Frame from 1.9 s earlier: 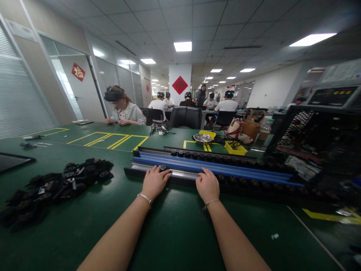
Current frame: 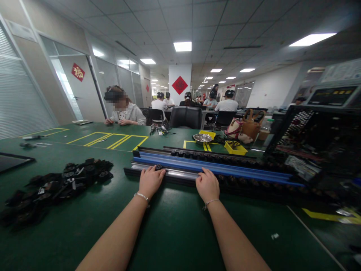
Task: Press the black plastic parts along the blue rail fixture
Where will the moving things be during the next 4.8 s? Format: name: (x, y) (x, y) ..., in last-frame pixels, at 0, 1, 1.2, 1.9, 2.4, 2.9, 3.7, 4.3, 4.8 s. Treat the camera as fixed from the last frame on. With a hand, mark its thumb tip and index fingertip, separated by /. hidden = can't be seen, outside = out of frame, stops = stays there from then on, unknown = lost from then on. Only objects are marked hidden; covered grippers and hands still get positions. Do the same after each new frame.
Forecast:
small black plastic part: (159, 168) (154, 167) (153, 167) (151, 166) (149, 166) (147, 166) (145, 165) (143, 165) (141, 165)
left hand: (165, 171)/(164, 170) (160, 170)/(161, 171) (159, 170)/(160, 170) (156, 169)/(157, 170) (155, 168)/(156, 169) (153, 168)/(154, 169) (151, 167)/(151, 169) (148, 167)/(148, 167) (146, 166)/(147, 166)

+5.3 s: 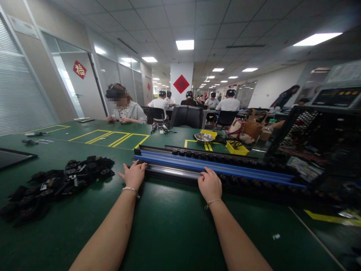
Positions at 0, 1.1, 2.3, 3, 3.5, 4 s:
small black plastic part: (140, 163) hidden (132, 161) (131, 161) stops

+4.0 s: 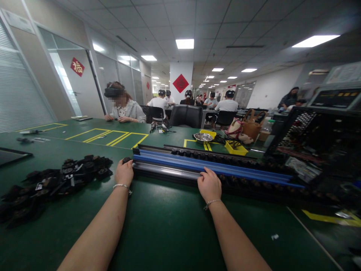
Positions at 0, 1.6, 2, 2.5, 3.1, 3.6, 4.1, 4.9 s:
small black plastic part: (127, 160) (78, 162) (84, 159) (87, 160) hidden hidden hidden hidden
left hand: (131, 161)/(133, 162) (85, 159)/(79, 163) (93, 157)/(85, 157) (178, 170)/(180, 161) (194, 179)/(195, 171) (197, 181)/(195, 171) (199, 191)/(201, 179) (198, 191)/(202, 175)
right hand: (203, 177)/(200, 174) (209, 173)/(207, 167) (216, 177)/(213, 173) (216, 176)/(211, 171) (214, 176)/(209, 170) (207, 174)/(205, 168) (208, 172)/(206, 173) (204, 172)/(200, 170)

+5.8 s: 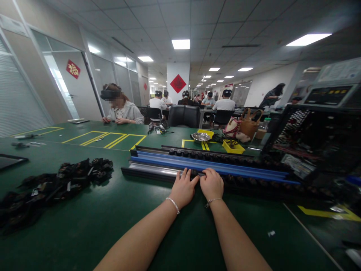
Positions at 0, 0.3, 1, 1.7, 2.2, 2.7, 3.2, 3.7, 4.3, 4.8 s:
small black plastic part: (194, 175) (192, 175) (188, 173) (185, 173) (181, 171) (178, 171) (176, 170) (173, 170) (171, 169) (170, 169)
left hand: (194, 187)/(199, 177) (193, 187)/(197, 177) (189, 185)/(192, 176) (188, 185)/(192, 173) (187, 180)/(187, 173) (184, 176)/(184, 173) (181, 175)/(181, 172) (179, 173)/(179, 172) (176, 173)/(177, 173) (175, 173)/(175, 173)

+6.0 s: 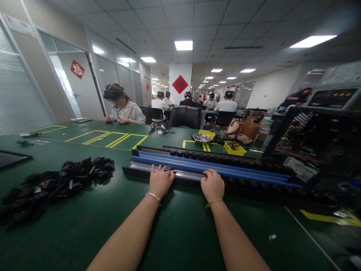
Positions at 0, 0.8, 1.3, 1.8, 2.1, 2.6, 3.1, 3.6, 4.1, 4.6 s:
small black plastic part: (168, 169) (164, 168) (162, 167) (160, 167) (160, 167) (159, 167) (157, 167) (153, 167) (150, 166) (147, 165)
left hand: (173, 172)/(173, 174) (168, 171)/(169, 172) (165, 170)/(166, 173) (164, 170)/(165, 173) (163, 169)/(165, 172) (163, 168)/(159, 160) (159, 168)/(156, 162) (155, 167)/(152, 161) (152, 166)/(148, 161) (149, 166)/(146, 160)

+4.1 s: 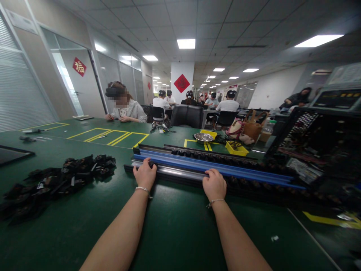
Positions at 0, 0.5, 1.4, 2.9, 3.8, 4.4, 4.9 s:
small black plastic part: (151, 165) (148, 164) (142, 162) (135, 162) (130, 161) (128, 160) (125, 159)
left hand: (153, 165)/(150, 159) (151, 164)/(148, 159) (144, 163)/(140, 158) (139, 162)/(135, 160) (134, 161)/(130, 159) (131, 161)/(128, 158) (128, 159)/(126, 158)

